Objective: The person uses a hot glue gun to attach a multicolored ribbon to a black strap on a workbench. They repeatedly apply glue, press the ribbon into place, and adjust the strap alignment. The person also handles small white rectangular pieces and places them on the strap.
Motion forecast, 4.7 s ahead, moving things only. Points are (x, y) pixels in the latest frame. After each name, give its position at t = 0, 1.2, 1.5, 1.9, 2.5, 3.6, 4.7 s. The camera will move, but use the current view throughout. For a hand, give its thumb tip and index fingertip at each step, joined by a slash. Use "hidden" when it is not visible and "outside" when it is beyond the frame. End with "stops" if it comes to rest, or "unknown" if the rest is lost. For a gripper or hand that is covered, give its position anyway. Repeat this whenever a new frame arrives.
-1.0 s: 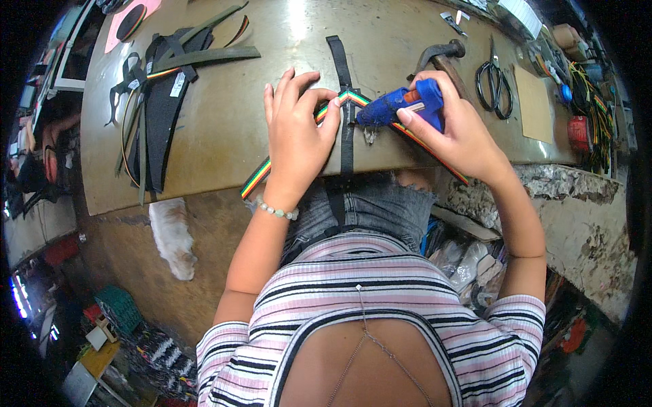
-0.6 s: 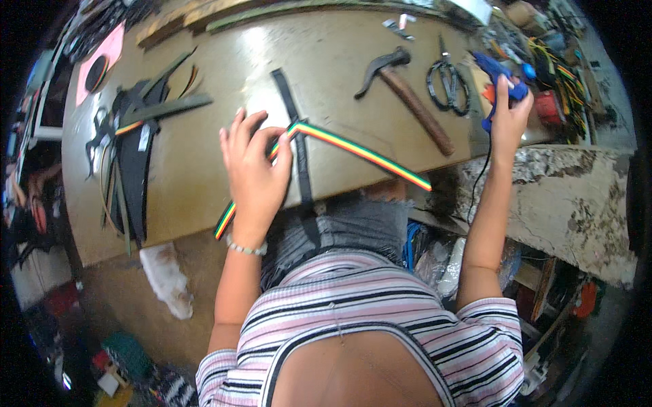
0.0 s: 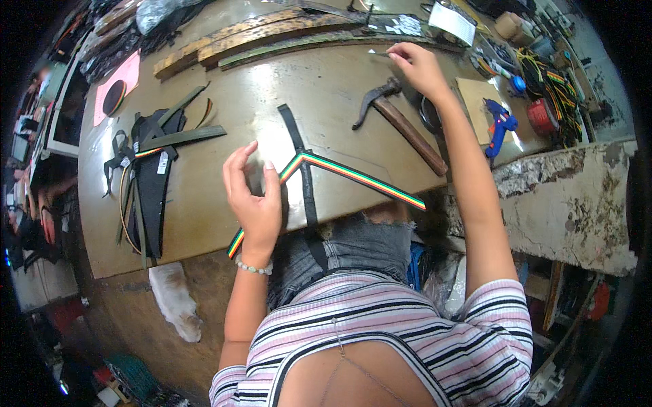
multicolored striped ribbon: (305, 156) (311, 195) (312, 195) (303, 176) (307, 168) stops
black strap: (308, 188) (318, 211) (321, 213) (314, 204) (312, 205) (313, 206) (311, 199)
small white label: (379, 53) (320, 188) (318, 177) (334, 154) (318, 172) (308, 172) (304, 170)
left hand: (267, 167)/(256, 149) (308, 192)/(305, 184) (300, 183)/(294, 175) (286, 208)/(288, 198) (309, 179)/(302, 172) (299, 177)/(289, 182) (296, 179)/(288, 177)
right hand: (387, 58)/(385, 50) (327, 180)/(323, 200) (330, 178)/(323, 181) (336, 159)/(337, 156) (327, 174)/(320, 166) (311, 175)/(322, 174) (316, 177)/(314, 168)

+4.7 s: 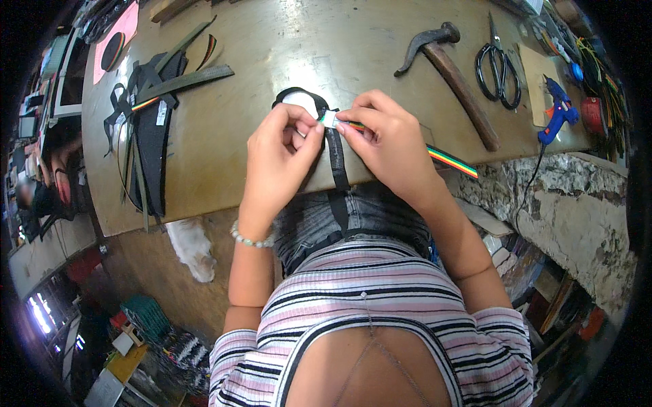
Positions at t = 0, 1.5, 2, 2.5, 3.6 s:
multicolored striped ribbon: (328, 117) (332, 119) (326, 114) (324, 116) (277, 66)
black strap: (335, 153) (328, 104) (315, 76) (311, 77) (263, 42)
small white label: (330, 119) (348, 119) (337, 120) (338, 116) (290, 68)
wooden-handled hammer: (456, 81) (456, 81) (451, 73) (383, 121) (445, 62)
left hand: (319, 129)/(310, 126) (328, 124)/(316, 119) (318, 131)/(322, 110) (276, 131)/(267, 113) (266, 97)/(248, 80)
right hand: (344, 129)/(342, 118) (337, 83)/(320, 83) (441, 67)/(468, 56) (368, 138)/(395, 137) (444, 67)/(459, 59)

